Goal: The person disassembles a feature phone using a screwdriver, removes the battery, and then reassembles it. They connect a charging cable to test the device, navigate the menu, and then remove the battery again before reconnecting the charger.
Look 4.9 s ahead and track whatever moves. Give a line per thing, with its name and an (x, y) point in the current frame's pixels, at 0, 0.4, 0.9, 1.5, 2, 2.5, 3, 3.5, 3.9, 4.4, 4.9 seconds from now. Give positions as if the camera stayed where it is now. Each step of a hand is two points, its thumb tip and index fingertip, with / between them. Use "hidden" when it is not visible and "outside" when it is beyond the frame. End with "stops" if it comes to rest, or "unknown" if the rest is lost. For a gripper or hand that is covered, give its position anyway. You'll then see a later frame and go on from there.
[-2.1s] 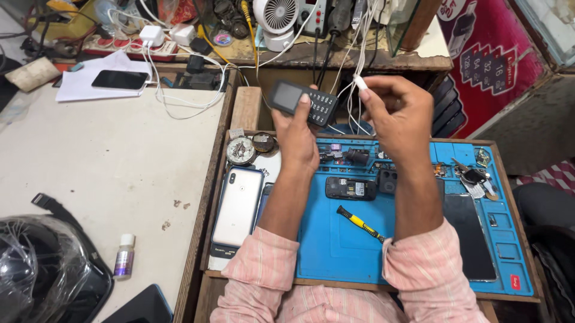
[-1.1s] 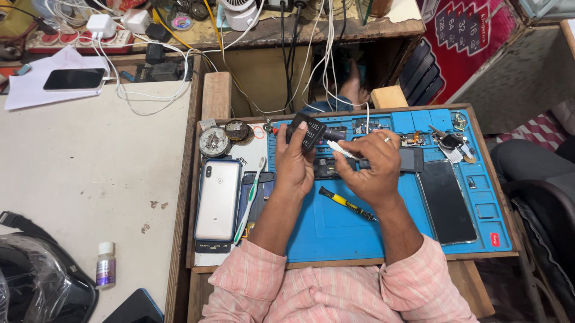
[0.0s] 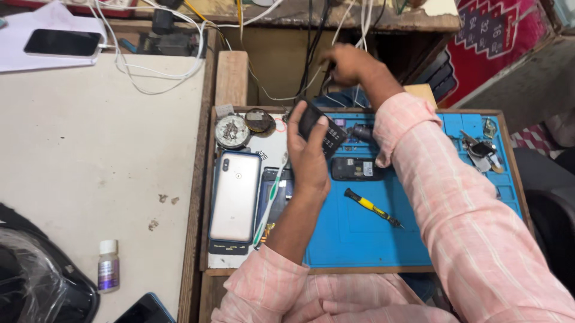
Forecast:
black keypad feature phone: (322, 128) (318, 129) (323, 99) (366, 65) (311, 64) (358, 100) (335, 134) (326, 142) (334, 140) (345, 140) (337, 146)
white charging cable: (364, 38) (356, 26) (431, 61) (340, 50) (398, 64) (392, 90) (385, 120) (367, 116) (370, 117) (375, 118) (372, 122)
left hand: (323, 123)/(306, 104) (323, 121)/(305, 103) (350, 114)/(353, 97) (383, 56)/(385, 60) (324, 52)/(327, 58) (378, 114)/(369, 116) (349, 143)/(291, 103) (340, 148)/(286, 120) (350, 153)/(292, 111) (360, 161)/(304, 110) (353, 160)/(299, 115)
right hand: (339, 75)/(329, 65) (346, 73)/(341, 63) outside (409, 52)/(405, 26) (545, 70)/(553, 60) unknown

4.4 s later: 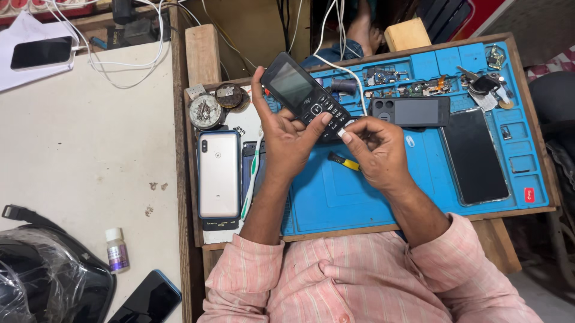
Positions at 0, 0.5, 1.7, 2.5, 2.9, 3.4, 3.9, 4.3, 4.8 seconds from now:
black keypad feature phone: (305, 97) (300, 105) (321, 110) (324, 110) (321, 113) (312, 111) (306, 122) stops
white charging cable: (338, 67) (336, 73) (352, 75) (349, 72) (346, 76) (338, 76) (330, 80) (328, 79) (334, 82)
left hand: (324, 117)/(258, 71) (317, 117)/(256, 78) (325, 117)/(315, 97) (326, 118)/(315, 94) (324, 122)/(311, 99) (301, 119)/(304, 99) (278, 118)/(302, 99) (270, 115)/(313, 108) (274, 113)/(305, 102)
right hand: (344, 136)/(344, 135) (337, 139)/(337, 137) (331, 152)/(331, 130) (330, 156)/(326, 129) (328, 159)/(324, 132) (330, 148)/(323, 131) (327, 156)/(316, 141) (320, 162)/(310, 144) (322, 163)/(310, 142)

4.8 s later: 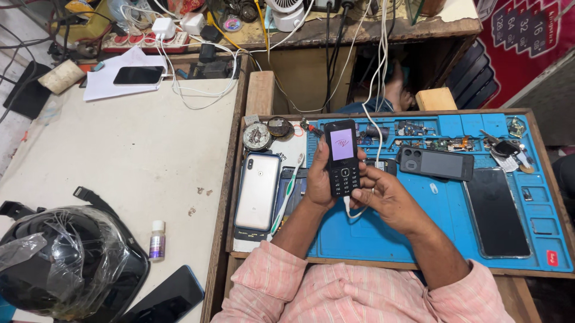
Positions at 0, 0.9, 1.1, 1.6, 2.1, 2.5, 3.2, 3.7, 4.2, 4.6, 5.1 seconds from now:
black keypad feature phone: (342, 158) (343, 157) (343, 156) (346, 156) (354, 161) stops
white charging cable: (375, 125) (375, 123) (375, 124) (378, 123) (377, 121) (382, 124) (379, 123) (380, 122) stops
left hand: (319, 143)/(347, 138) (319, 141)/(344, 136) (317, 140)/(353, 142) (320, 141)/(360, 146) (329, 147)/(358, 135) (335, 150)/(364, 137) (329, 147)/(365, 144) (329, 146)/(366, 149) (326, 143)/(368, 151) (327, 143)/(370, 152) (327, 144)/(372, 155)
right hand: (355, 192)/(346, 173) (356, 190)/(347, 177) (356, 189)/(348, 180) (360, 184)/(349, 174) (367, 178)/(360, 178) stops

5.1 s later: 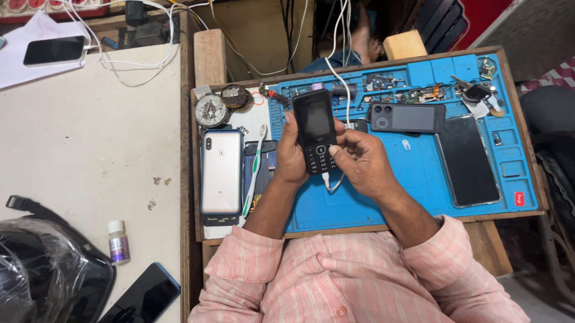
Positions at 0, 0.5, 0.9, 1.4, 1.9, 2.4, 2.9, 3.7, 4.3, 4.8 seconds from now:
black keypad feature phone: (316, 132) (318, 132) (318, 133) (322, 132) (308, 135) (306, 141) (303, 141) (314, 129) (318, 122) (321, 122)
white charging cable: (341, 80) (346, 80) (341, 81) (346, 82) (333, 90) (333, 92) (332, 89) (364, 82) (376, 60) (393, 60)
left hand: (282, 114)/(332, 121) (285, 114)/(335, 123) (285, 115)/(331, 118) (289, 114)/(338, 122) (291, 115)/(305, 108) (276, 114)/(290, 116) (269, 114)/(286, 110) (300, 118)/(296, 108) (303, 134)/(297, 98) (301, 137)/(301, 97)
right hand: (331, 150)/(326, 147) (333, 151)/(332, 148) (333, 152)/(329, 149) (337, 151)/(333, 147) (326, 155)/(322, 137) (326, 154)/(322, 138) (322, 154)/(319, 135) (341, 137)/(339, 126) (349, 134)/(354, 117) (350, 136)/(354, 113)

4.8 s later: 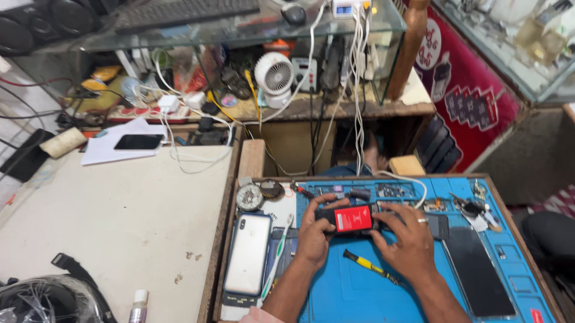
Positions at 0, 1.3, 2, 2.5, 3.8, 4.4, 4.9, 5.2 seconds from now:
white charging cable: (406, 179) (415, 188) (419, 191) (418, 191) (422, 192) (419, 192) (414, 191) (405, 189)
left hand: (331, 229)/(333, 197) (315, 210)/(341, 194) (320, 210)/(342, 197) (333, 215)/(341, 200) (344, 219)/(340, 205) (342, 218)/(339, 203) (336, 216)/(338, 198) (338, 224)/(338, 191)
right hand: (373, 234)/(376, 215) (372, 242)/(380, 212) (372, 243)/(383, 211) (369, 244)/(383, 211) (368, 245)/(384, 209) (366, 247)/(387, 204) (365, 244)/(382, 205) (361, 246)/(379, 208)

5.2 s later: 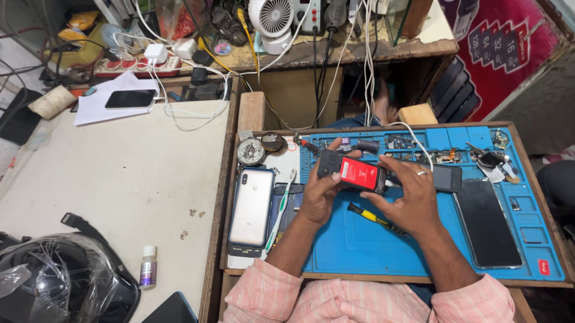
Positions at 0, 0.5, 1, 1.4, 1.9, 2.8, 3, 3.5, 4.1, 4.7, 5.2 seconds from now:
black keypad feature phone: (353, 172) (354, 169) (351, 168) (354, 167) (353, 163) (352, 163) (355, 164) (358, 165) (352, 163) (379, 174) (402, 163)
white charging cable: (413, 136) (408, 134) (409, 134) (409, 134) (406, 133) (407, 134) (406, 132) (404, 133) (404, 134) (404, 138) (380, 120)
left hand: (338, 176)/(339, 141) (356, 181)/(343, 142) (350, 172)/(338, 144) (350, 169)/(337, 146) (347, 168)/(342, 152) (344, 165)/(341, 156) (348, 168)/(344, 158) (352, 168)/(350, 156) (343, 164)/(344, 156) (372, 191)/(372, 167) (294, 144)/(306, 131)
right hand: (363, 197)/(383, 158) (364, 193)/(375, 169) (364, 192)/(372, 172) (368, 188)/(371, 173) (369, 185)/(372, 166) (360, 201)/(373, 163) (359, 200)/(373, 162) (364, 199)/(368, 177) (358, 207)/(369, 169) (370, 193)/(387, 158) (384, 184)/(407, 153)

